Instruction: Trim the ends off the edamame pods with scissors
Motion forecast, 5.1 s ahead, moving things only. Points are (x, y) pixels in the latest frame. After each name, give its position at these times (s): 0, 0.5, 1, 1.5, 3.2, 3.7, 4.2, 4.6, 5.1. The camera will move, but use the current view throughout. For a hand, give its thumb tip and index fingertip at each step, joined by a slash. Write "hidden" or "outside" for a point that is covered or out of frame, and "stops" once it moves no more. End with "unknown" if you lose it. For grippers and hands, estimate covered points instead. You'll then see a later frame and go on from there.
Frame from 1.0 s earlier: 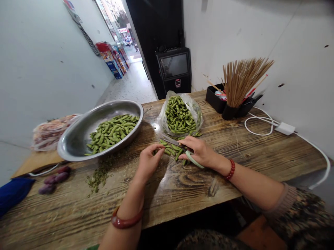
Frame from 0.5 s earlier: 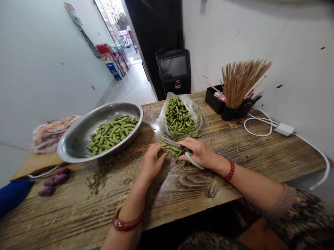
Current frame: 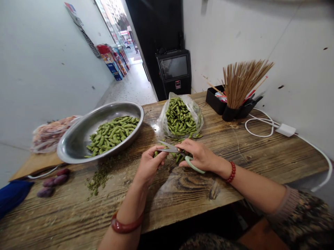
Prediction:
scissors with pale green handles: (183, 154) (183, 155) (183, 154) (183, 153) (191, 150) (200, 131) (198, 133) (197, 137) (189, 146)
left hand: (168, 152)/(167, 150) (171, 154)/(170, 153) (169, 153)/(168, 152) (163, 149)/(160, 148) (144, 134)/(143, 135) (171, 141)/(172, 135) (185, 155)/(188, 147) (164, 147)/(164, 143) (166, 148)/(165, 145)
right hand: (180, 167)/(174, 148) (180, 169)/(173, 150) (180, 166)/(175, 150) (180, 167)/(174, 146) (182, 156)/(180, 141) (189, 136)/(190, 125) (189, 137)/(189, 126) (186, 140)/(187, 129) (182, 154)/(181, 141)

